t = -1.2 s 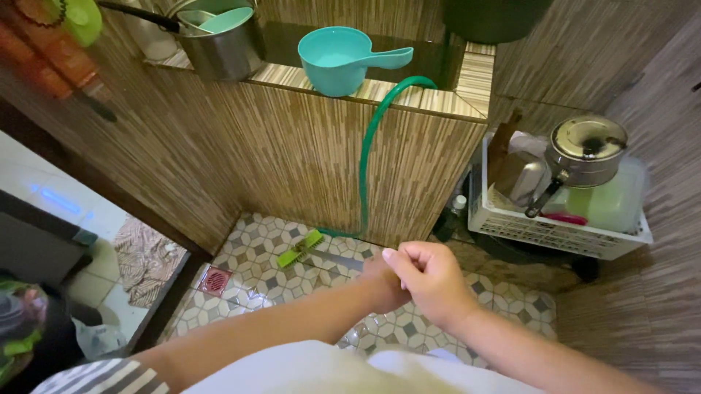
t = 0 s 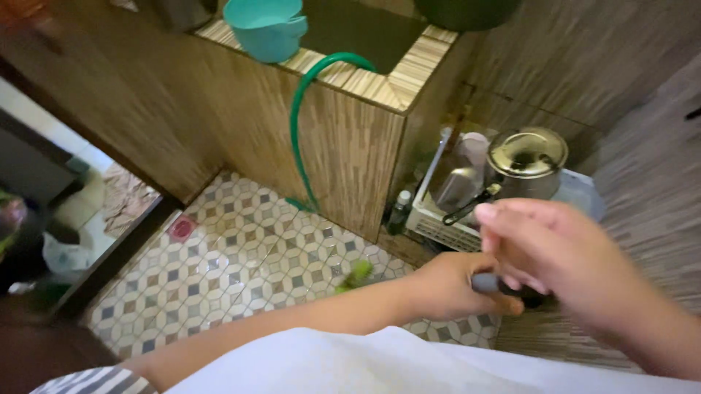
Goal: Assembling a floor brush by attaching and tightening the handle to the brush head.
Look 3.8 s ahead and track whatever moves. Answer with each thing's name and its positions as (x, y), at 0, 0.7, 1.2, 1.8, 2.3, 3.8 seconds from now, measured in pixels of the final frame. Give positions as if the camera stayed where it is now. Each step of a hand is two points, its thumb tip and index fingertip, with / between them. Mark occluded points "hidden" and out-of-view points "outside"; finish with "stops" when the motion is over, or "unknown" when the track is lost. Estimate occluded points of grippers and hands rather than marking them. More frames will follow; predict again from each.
green floor brush with long grey handle: (355, 276) (263, 193) (273, 140) (178, 97) (186, 105) (195, 72)
left hand: (511, 312)/(509, 289) (368, 235)/(370, 228) (369, 165)/(366, 171) (265, 129)/(270, 123) (275, 148)/(284, 139) (283, 111)/(292, 99)
right hand: (488, 214)/(492, 251) (335, 183)/(341, 205) (341, 69)/(345, 98) (230, 59)/(236, 78) (268, 64)/(269, 85) (272, 77)/(267, 80)

